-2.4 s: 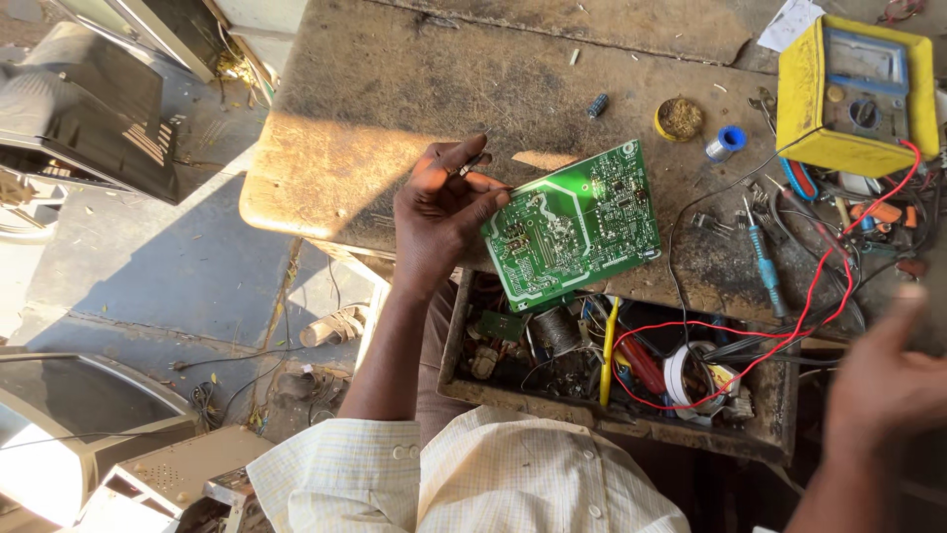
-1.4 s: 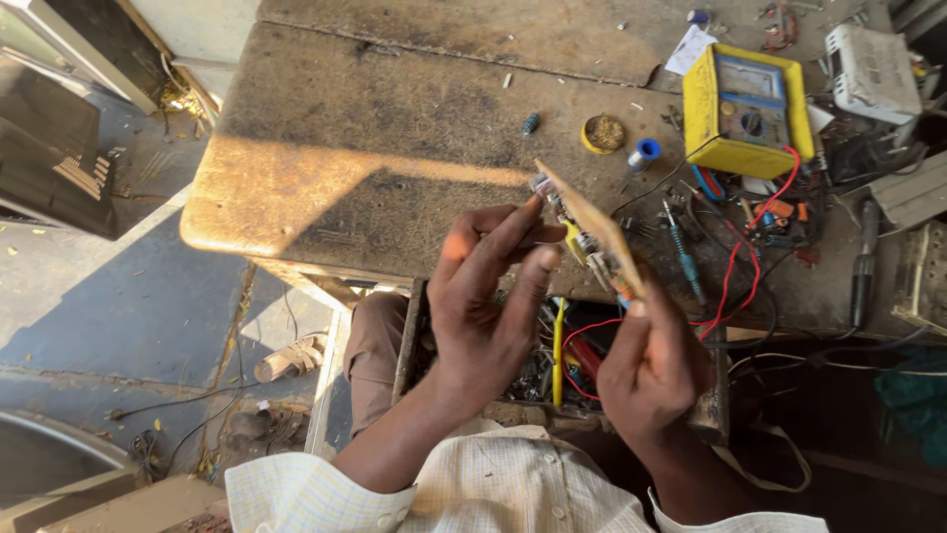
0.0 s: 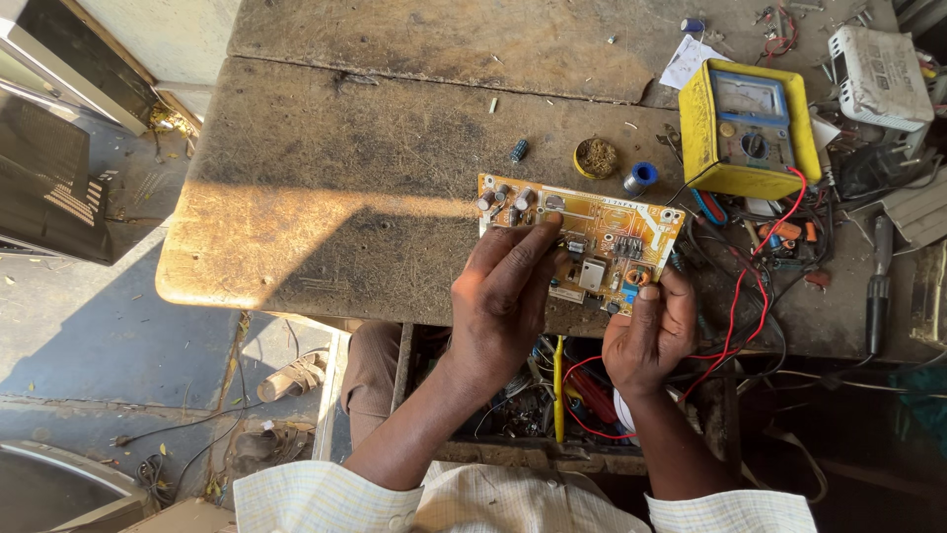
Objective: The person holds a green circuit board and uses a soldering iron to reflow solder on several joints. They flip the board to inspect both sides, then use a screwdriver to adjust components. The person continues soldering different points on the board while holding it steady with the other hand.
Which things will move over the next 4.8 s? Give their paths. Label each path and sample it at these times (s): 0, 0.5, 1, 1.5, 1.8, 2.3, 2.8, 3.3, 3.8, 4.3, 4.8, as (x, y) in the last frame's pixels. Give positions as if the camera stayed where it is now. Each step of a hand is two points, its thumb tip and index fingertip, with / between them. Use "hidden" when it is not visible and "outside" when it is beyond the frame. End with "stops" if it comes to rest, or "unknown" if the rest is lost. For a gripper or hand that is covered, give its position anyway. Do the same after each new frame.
left hand: (560, 258)/(557, 217) (564, 260)/(570, 218) (564, 258)/(570, 216) (563, 257)/(569, 216) (567, 255)/(569, 215) (564, 252)/(567, 214) (569, 257)/(570, 218) (578, 259)/(579, 212) (576, 263)/(576, 207) (546, 257)/(535, 217) (580, 259)/(576, 217)

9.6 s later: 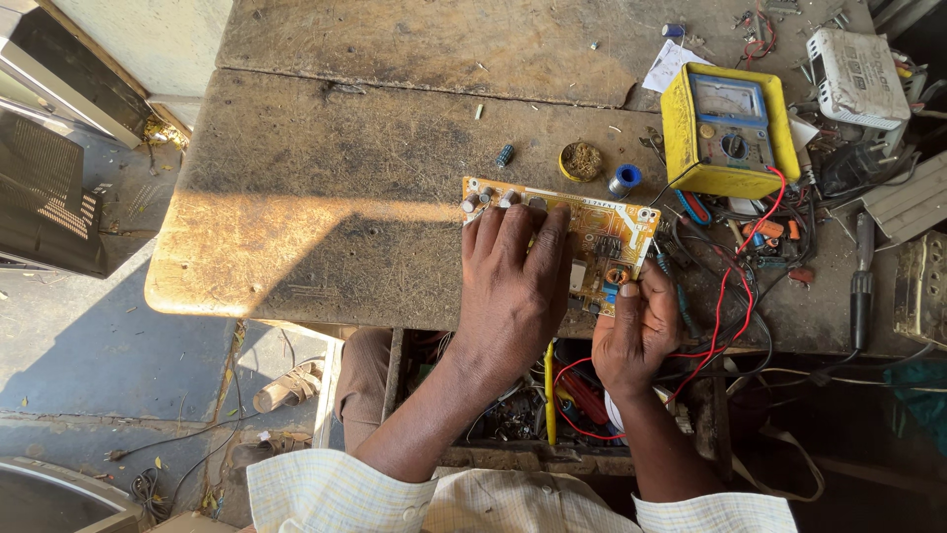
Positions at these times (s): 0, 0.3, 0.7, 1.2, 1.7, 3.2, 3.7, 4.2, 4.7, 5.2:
green and tan circuit board: (559, 244) (560, 246) (560, 249) (560, 248) (559, 248) (559, 249) (554, 254) (530, 270) (493, 315) (508, 324)
left hand: (565, 252)/(560, 205) (562, 258)/(563, 206) (556, 270)/(570, 198) (561, 251)/(559, 210) (571, 250)/(562, 217) (564, 253)/(560, 217) (551, 263)/(547, 228) (519, 304)/(500, 272) (469, 351)/(456, 318) (470, 370)/(467, 337)
right hand: (628, 286)/(633, 258) (629, 287)/(633, 259) (631, 288)/(637, 258) (631, 289)/(639, 258) (629, 290)/(637, 259) (627, 294)/(635, 264) (620, 311)/(630, 280) (595, 345)/(608, 322) (541, 380)/(531, 378) (535, 388)/(528, 392)

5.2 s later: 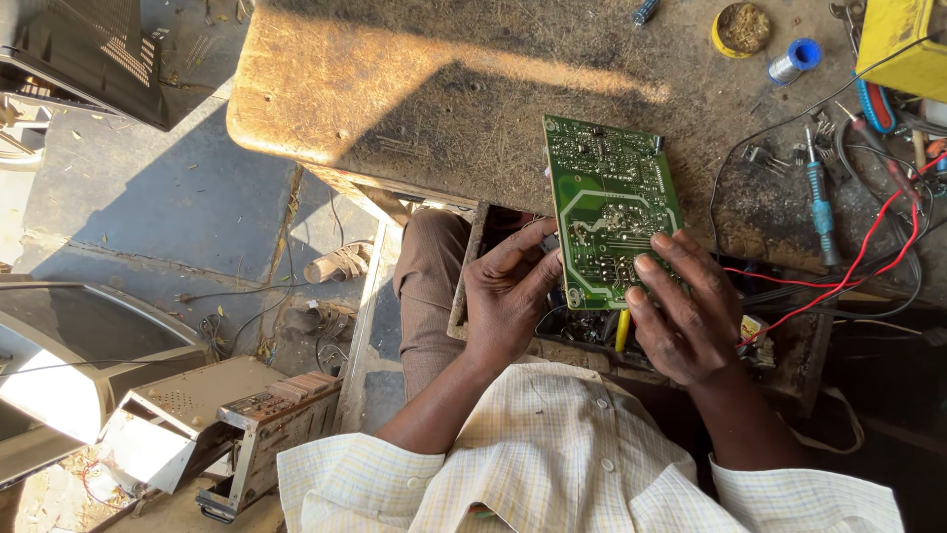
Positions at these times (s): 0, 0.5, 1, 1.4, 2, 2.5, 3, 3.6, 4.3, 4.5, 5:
green and tan circuit board: (616, 213) (620, 215) (630, 212) (640, 183) (646, 177) (638, 191) (627, 206) (637, 204) stops
blue-handled screwdriver: (820, 201) (820, 201) (820, 201) (820, 201) (820, 201) (820, 201) (820, 201) (833, 205) (945, 76) (933, 73) (903, 65)
left hand: (561, 258)/(562, 223) (570, 256)/(576, 227) (577, 249)/(588, 231) (577, 218)/(593, 205) (576, 208)/(592, 192) (580, 230)/(590, 211) (577, 255)/(585, 236) (587, 264)/(594, 242) stops
right hand: (633, 286)/(630, 286) (628, 288)/(628, 287) (641, 286)/(639, 282) (644, 266)/(640, 256) (650, 262)/(644, 249) (647, 276)/(647, 262) (671, 298)/(683, 263) (842, 266)/(854, 267) outside/(944, 54) (864, 28)/(857, 3) (791, 48)/(811, 32)

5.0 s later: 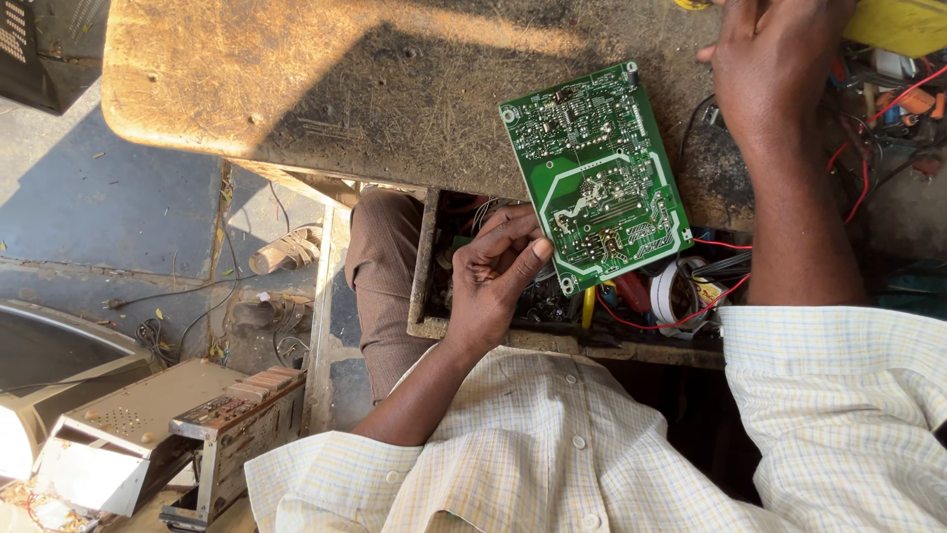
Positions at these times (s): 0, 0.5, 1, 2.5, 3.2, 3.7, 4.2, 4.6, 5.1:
blue-handled screwdriver: (859, 13) (833, 6) (683, 253) (649, 288) (646, 276) (653, 277) (666, 272) (674, 274) (664, 279)
right hand: outside (804, 43)/(836, 10) (691, 261)/(733, 234) (634, 291)/(684, 283) (643, 283)/(688, 272) (650, 283)/(696, 273) (662, 277)/(705, 271) (672, 279)/(719, 270) (666, 280)/(708, 273)

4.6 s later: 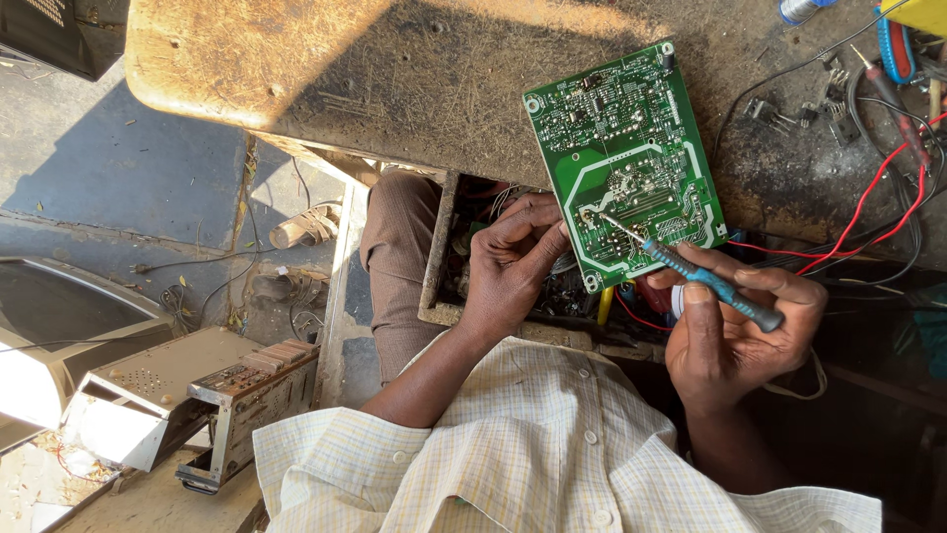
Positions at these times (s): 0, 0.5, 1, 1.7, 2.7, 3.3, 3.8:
green and tan circuit board: (623, 164) (624, 166) (624, 166) (612, 177) stops
blue-handled screwdriver: (698, 275) (687, 280) (684, 278) (800, 230) hidden (797, 166) (797, 166)
blue spool of solder wire: (800, 6) (800, 6) (800, 6) (800, 6) outside (702, 78) (702, 78)
left hand: (570, 230)/(581, 214) (569, 230)/(579, 216) (570, 231)/(581, 216) (561, 232)/(572, 222) (557, 231)/(568, 218) stops
right hand: (696, 281)/(748, 275) (690, 281)/(736, 277) (691, 280)/(736, 275) (797, 238)/(848, 244) (786, 1)/outside outside outside

